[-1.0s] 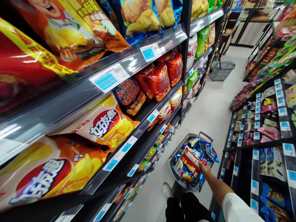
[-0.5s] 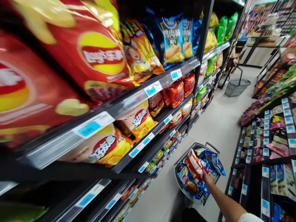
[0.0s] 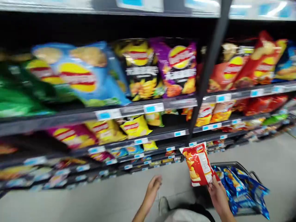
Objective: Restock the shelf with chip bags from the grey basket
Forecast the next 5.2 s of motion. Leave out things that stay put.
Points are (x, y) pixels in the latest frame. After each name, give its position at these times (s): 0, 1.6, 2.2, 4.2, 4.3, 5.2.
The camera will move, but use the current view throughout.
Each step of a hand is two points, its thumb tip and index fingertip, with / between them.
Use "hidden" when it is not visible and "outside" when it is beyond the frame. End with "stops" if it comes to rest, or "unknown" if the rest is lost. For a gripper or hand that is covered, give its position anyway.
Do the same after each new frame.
red and cream chip bag: (199, 165) (94, 195) (147, 171) hidden (144, 185) (138, 196)
left hand: (165, 172)/(164, 175) outside/(95, 188) (112, 203)/(123, 182) unknown

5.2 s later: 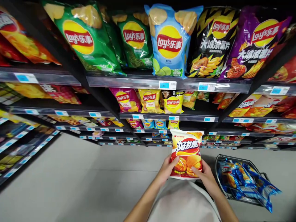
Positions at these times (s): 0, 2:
red and cream chip bag: (186, 155) (182, 169)
left hand: (180, 156)/(181, 154) (184, 196)/(176, 176)
right hand: (192, 166)/(192, 157) (203, 176)/(186, 159)

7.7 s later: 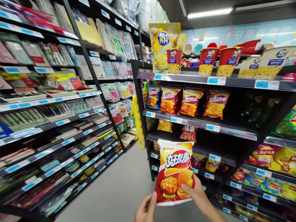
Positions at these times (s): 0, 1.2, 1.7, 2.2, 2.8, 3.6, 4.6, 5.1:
red and cream chip bag: (175, 172) (186, 175) hidden hidden (231, 141) (227, 112) hidden hidden
left hand: (156, 191)/(157, 193) (166, 186)/(167, 188) (191, 128)/(189, 125) (193, 113)/(192, 107) (193, 112)/(190, 106) (191, 113)/(189, 107) (205, 138)/(207, 129) (205, 139)/(206, 128)
right hand: (183, 184)/(182, 171) (193, 190)/(194, 175) unknown

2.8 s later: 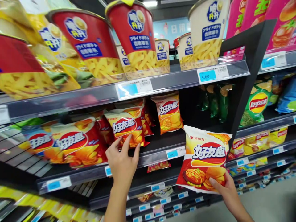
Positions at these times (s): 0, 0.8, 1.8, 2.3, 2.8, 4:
red and cream chip bag: (204, 160) (183, 127) hidden hidden hidden (164, 175)
left hand: (138, 143)/(130, 135) (135, 145)/(129, 137) (171, 175)/(170, 157) (172, 178)/(168, 157) (170, 179)/(169, 158) (149, 187)/(152, 166)
right hand: (209, 175)/(210, 168) (189, 139)/(191, 129) unknown

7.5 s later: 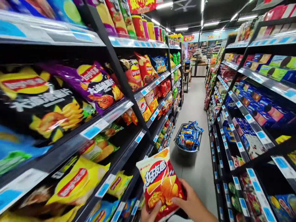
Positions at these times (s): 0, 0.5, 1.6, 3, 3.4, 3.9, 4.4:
red and cream chip bag: (160, 185) (169, 132) (182, 120) (186, 119) (177, 114) (176, 118) (178, 122)
left hand: (159, 189)/(158, 185) (167, 136)/(165, 140) (184, 120)/(182, 126) (183, 122)/(180, 128) (176, 114)/(176, 118) (173, 116)/(173, 119) (175, 121)/(176, 123)
right hand: (171, 199)/(172, 182) (175, 133)/(176, 132) (190, 119)/(186, 120) (192, 116)/(189, 118) (183, 112)/(182, 113) (181, 117)/(182, 119) (184, 121)/(184, 122)

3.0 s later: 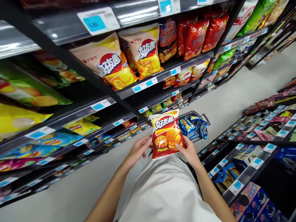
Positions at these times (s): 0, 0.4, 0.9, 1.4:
red and cream chip bag: (166, 134) (172, 111) (179, 107) (181, 113)
left hand: (154, 139)/(153, 135) (169, 109)/(169, 113) (177, 103)/(176, 106) (179, 108)/(179, 111)
right hand: (175, 143)/(176, 136) (179, 117)/(180, 115) (185, 112)/(186, 114) (188, 117)/(188, 118)

